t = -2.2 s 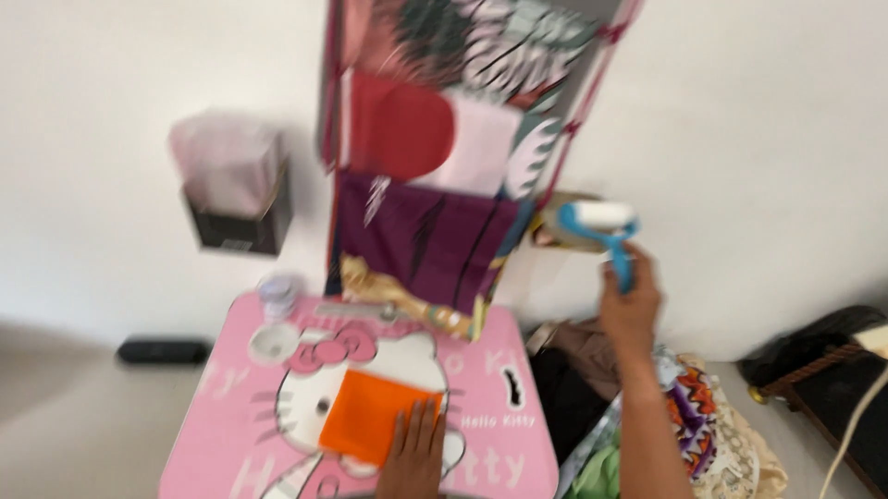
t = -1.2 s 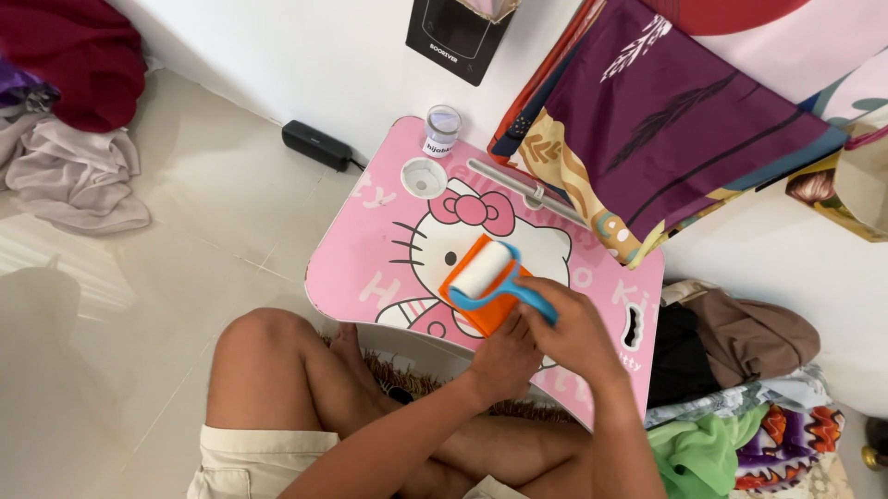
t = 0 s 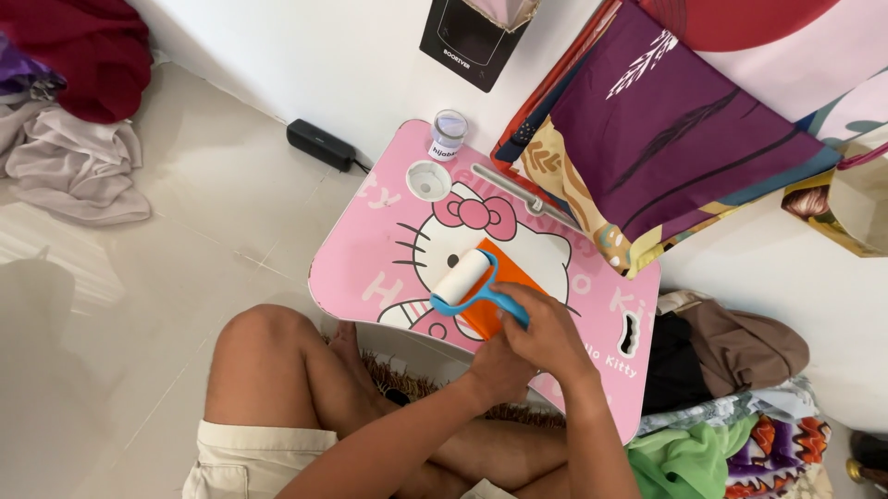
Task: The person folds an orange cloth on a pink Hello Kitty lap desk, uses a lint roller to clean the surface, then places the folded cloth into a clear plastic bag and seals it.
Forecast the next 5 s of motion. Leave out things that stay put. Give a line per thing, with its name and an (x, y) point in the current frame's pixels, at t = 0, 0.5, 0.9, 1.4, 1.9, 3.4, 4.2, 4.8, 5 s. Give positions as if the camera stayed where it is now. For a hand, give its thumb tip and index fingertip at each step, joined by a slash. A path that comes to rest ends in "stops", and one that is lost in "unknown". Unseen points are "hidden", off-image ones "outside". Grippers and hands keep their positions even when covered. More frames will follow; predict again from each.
blue lint roller: (479, 288) (517, 289) (504, 269) (475, 284) (520, 282) (574, 288) (547, 305) (781, 375) outside
left hand: (523, 376)/(519, 370) (523, 373)/(549, 329) (524, 379)/(546, 330) (528, 378)/(534, 362) (530, 386)/(553, 329) (495, 269)/(495, 238) (496, 269)/(495, 237) (479, 282)/(484, 241) (485, 282)/(495, 243)
right hand: (503, 312)/(491, 290) (540, 312)/(527, 290) (529, 293)/(511, 271) (497, 312)/(487, 283) (542, 308)/(532, 282) (577, 319)/(574, 296) (551, 335)/(545, 312) (701, 394)/(721, 370) (872, 322)/outside

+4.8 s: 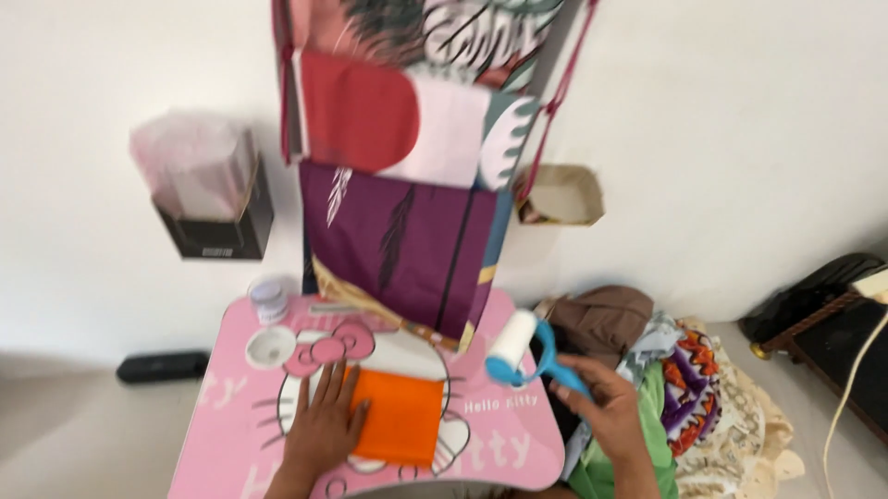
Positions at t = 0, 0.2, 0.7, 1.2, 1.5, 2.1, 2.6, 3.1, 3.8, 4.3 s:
blue lint roller: (537, 358) (595, 245) (569, 222) (578, 219) stops
white hijabku label: hidden hidden hidden hidden hidden hidden hidden (307, 294) (422, 444) (409, 368)
left hand: (366, 403)/(354, 365) (369, 400)/(356, 364) (366, 401)/(354, 367) (348, 384)/(325, 350) (308, 405)/(310, 400) (292, 285)/(286, 283) (285, 269)/(281, 284) (299, 300)/(304, 290) (397, 455)/(416, 432) (390, 440)/(384, 420)
right hand: (559, 388)/(561, 360) (597, 277)/(613, 256) (574, 245)/(580, 226) (585, 368)/(562, 365) (525, 401)/(532, 400) (528, 418)/(529, 419) (527, 417)/(527, 414) (531, 420)/(527, 416) (438, 452)/(437, 431) (423, 375)/(419, 361)

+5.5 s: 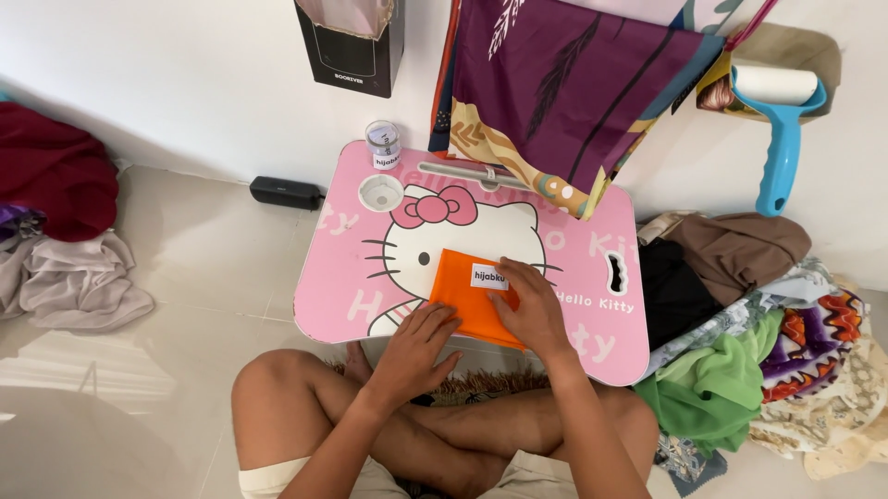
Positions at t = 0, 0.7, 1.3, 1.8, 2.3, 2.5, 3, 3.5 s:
folded orange cloth: (480, 297) (481, 295) (480, 307) (483, 293) (485, 286) (485, 287) (486, 294) (487, 327)
left hand: (459, 351)/(460, 323) (455, 346)/(469, 306) (440, 331)/(448, 317) (443, 300)/(450, 283) (446, 276)/(446, 264) (446, 277)/(445, 260) (445, 280)/(450, 253) (466, 284)/(473, 250)
right hand: (491, 294)/(495, 270) (476, 348)/(495, 293) (510, 346)/(500, 320) (517, 317)/(511, 303) (521, 289)/(528, 295) (519, 287)/(530, 290) (515, 299)/(524, 278) (510, 350)/(488, 291)

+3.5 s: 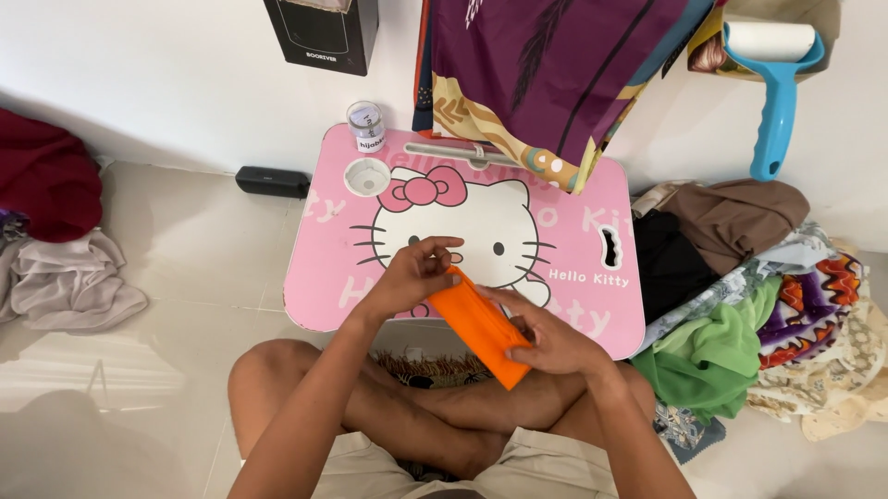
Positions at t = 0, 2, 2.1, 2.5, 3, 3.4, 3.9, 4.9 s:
folded orange cloth: (480, 327) hidden (536, 320) (534, 325) (536, 326) (545, 320) (542, 327) (504, 312)
clear plastic bag: hidden outside outside outside outside (444, 158) (445, 255) (446, 313)
left hand: (457, 283)/(463, 247) outside outside outside unknown

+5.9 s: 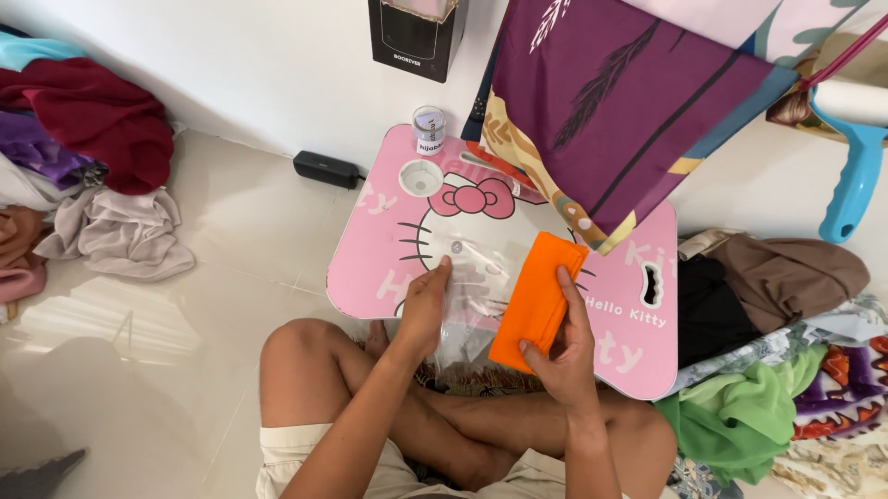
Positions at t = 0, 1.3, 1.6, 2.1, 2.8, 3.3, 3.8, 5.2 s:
folded orange cloth: (537, 302) (545, 294) (542, 295) (503, 298) (554, 277) (530, 356) (533, 342) (527, 434)
clear plastic bag: (475, 298) (452, 293) (439, 304) (439, 300) (461, 292) (459, 297) (467, 295) (457, 301)
left hand: (448, 256)/(472, 275) (442, 288)/(454, 291) (455, 292)/(466, 294) (451, 278)/(454, 284) (441, 284)/(446, 288) (445, 302)/(444, 314) (439, 295)/(461, 293) (467, 331)/(467, 346)
right hand: (522, 342)/(566, 269) (525, 326)/(577, 266) (523, 324)/(575, 266) (502, 340)/(530, 260) (545, 309)/(582, 249) (529, 388)/(552, 324) (533, 371)/(553, 311) (525, 461)/(538, 400)

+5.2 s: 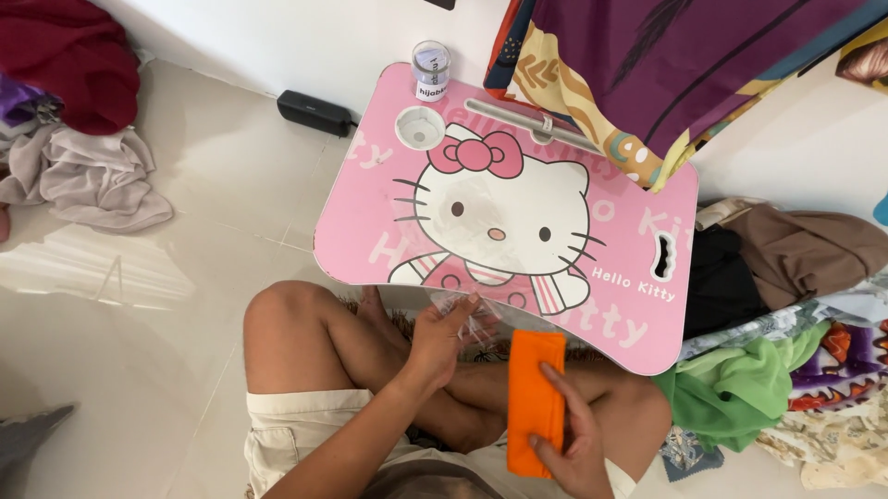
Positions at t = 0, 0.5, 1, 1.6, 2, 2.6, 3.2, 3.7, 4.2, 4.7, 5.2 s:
folded orange cloth: (536, 402) (516, 381) (513, 360) (519, 349) (517, 345) (536, 329) (518, 334) (517, 323) (508, 315) (501, 302) (505, 305)
clear plastic bag: (468, 263) (481, 274) (485, 268) (501, 266) (506, 275) (533, 284) (527, 325) (526, 330) (533, 338) (528, 342) (527, 332)
left hand: (477, 296)/(477, 312) (503, 320)/(497, 325) (503, 312)/(499, 321) (497, 313)/(520, 323) (504, 300)/(513, 308) (506, 327)/(547, 333) (486, 321)/(535, 326) (498, 287)/(547, 292) (466, 285)/(532, 284) (466, 279)/(511, 289) (464, 276)/(512, 273)
right hand: (532, 429)/(548, 369) (512, 407)/(527, 347) (524, 391)/(551, 345) (529, 379)/(552, 354) (512, 392)/(555, 347) (542, 374)/(575, 338) (547, 391)/(554, 418) (533, 382)/(553, 359) (528, 374)/(546, 339) (507, 364)/(527, 336) (508, 377)/(523, 329)

